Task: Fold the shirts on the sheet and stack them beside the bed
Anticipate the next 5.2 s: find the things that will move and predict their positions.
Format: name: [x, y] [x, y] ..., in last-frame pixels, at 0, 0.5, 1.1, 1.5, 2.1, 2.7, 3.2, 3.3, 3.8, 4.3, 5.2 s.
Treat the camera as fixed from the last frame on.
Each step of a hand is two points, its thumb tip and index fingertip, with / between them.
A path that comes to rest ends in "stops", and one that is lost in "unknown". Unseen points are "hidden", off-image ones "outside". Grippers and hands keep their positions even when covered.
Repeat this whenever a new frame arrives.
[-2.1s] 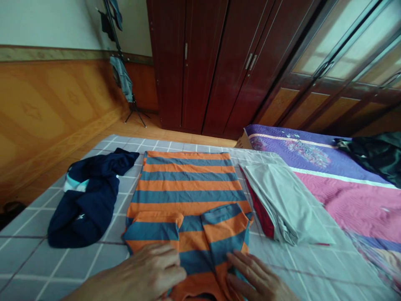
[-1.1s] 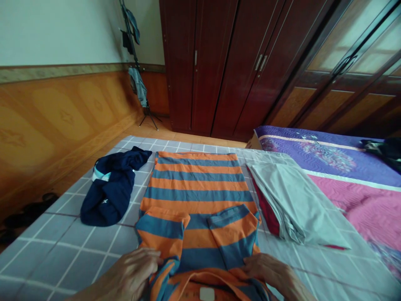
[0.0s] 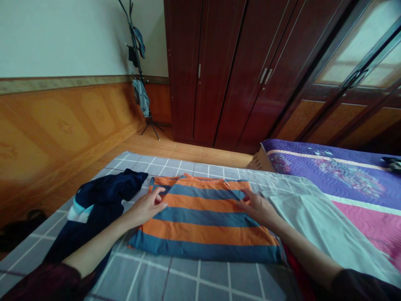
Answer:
orange and blue striped T-shirt: [203, 217] [203, 220] [200, 259] [197, 248] [193, 241] [199, 247] [198, 247] [198, 247] [198, 241] [199, 244] [197, 249]
left hand: [165, 204]/[165, 192] [128, 247]/[149, 239] [192, 235]/[199, 221] [171, 214]/[170, 195] [151, 197]/[151, 200] [164, 199]/[167, 198] [167, 198]/[170, 200] [167, 196]/[168, 200] [168, 192]/[169, 197] [170, 193]/[172, 192] [118, 295]/[124, 264]
right hand: [241, 204]/[240, 194] [279, 258]/[260, 246] [203, 241]/[194, 223] [212, 222]/[216, 201] [208, 222]/[210, 204] [238, 200]/[233, 195] [234, 195]/[233, 197] [234, 194]/[233, 197] [232, 193]/[231, 195] [232, 192]/[232, 190] [263, 262]/[264, 241]

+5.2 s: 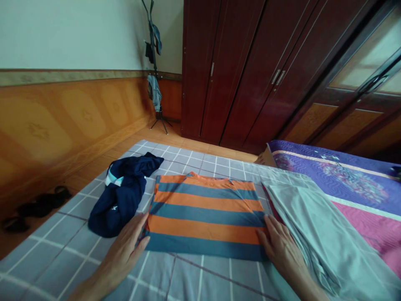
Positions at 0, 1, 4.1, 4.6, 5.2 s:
orange and blue striped T-shirt: [206, 216] [199, 209] [184, 212] [185, 211] [183, 217]
left hand: [148, 235]/[152, 216] [168, 226]/[173, 224] [183, 212]/[187, 191] [184, 224]/[193, 200] [172, 232]/[181, 210]
right hand: [258, 229]/[261, 216] [227, 197]/[226, 198] unknown

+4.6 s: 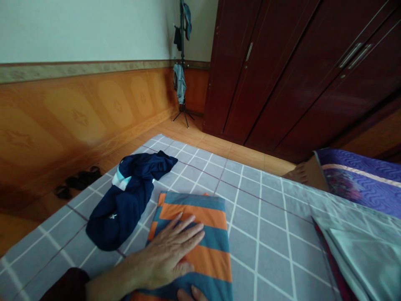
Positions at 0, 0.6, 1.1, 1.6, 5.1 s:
orange and blue striped T-shirt: [191, 246] [188, 255] [184, 273] [188, 269] hidden
navy polo shirt with light blue trim: [127, 194] [127, 194] [127, 194] [127, 194] [144, 217]
left hand: [189, 266]/[204, 234] [171, 273]/[186, 246] outside/[167, 277] outside/[165, 276] [142, 208]/[146, 207]

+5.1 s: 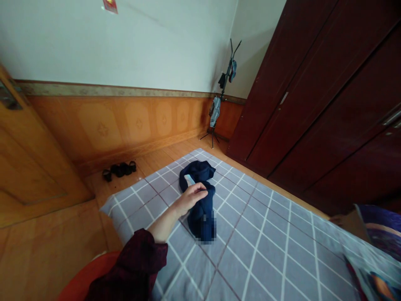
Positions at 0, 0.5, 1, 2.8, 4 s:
navy polo shirt with light blue trim: [200, 201] [205, 196] [220, 186] [228, 194] [227, 196]
left hand: [207, 192]/[205, 193] [205, 187]/[204, 188] [217, 204]/[216, 195] [207, 191]/[207, 196] [196, 184]/[192, 177]

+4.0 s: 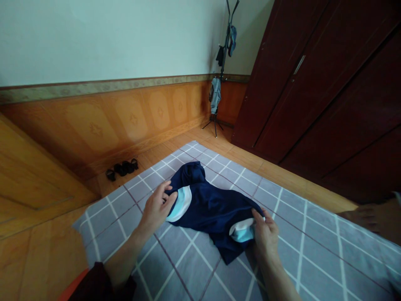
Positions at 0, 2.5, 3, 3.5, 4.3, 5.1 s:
navy polo shirt with light blue trim: [212, 209] hidden [255, 280] [253, 260] [251, 241] [249, 245]
left hand: [174, 192]/[171, 182] outside [164, 244]/[173, 246] [200, 211]/[202, 215] [221, 165]/[219, 168] [221, 168]/[218, 169]

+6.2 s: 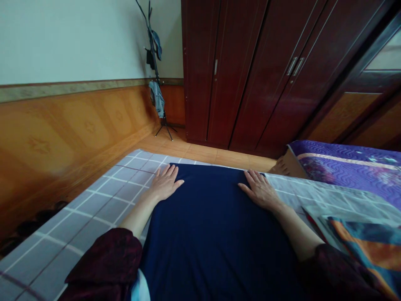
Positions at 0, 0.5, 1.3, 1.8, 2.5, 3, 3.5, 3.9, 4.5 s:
navy polo shirt with light blue trim: [216, 238] [215, 286] outside outside outside outside [229, 295] outside [237, 285]
left hand: [188, 182]/[185, 169] [179, 242]/[181, 211] outside unknown
right hand: [239, 185]/[244, 172] [204, 228]/[204, 202] unknown

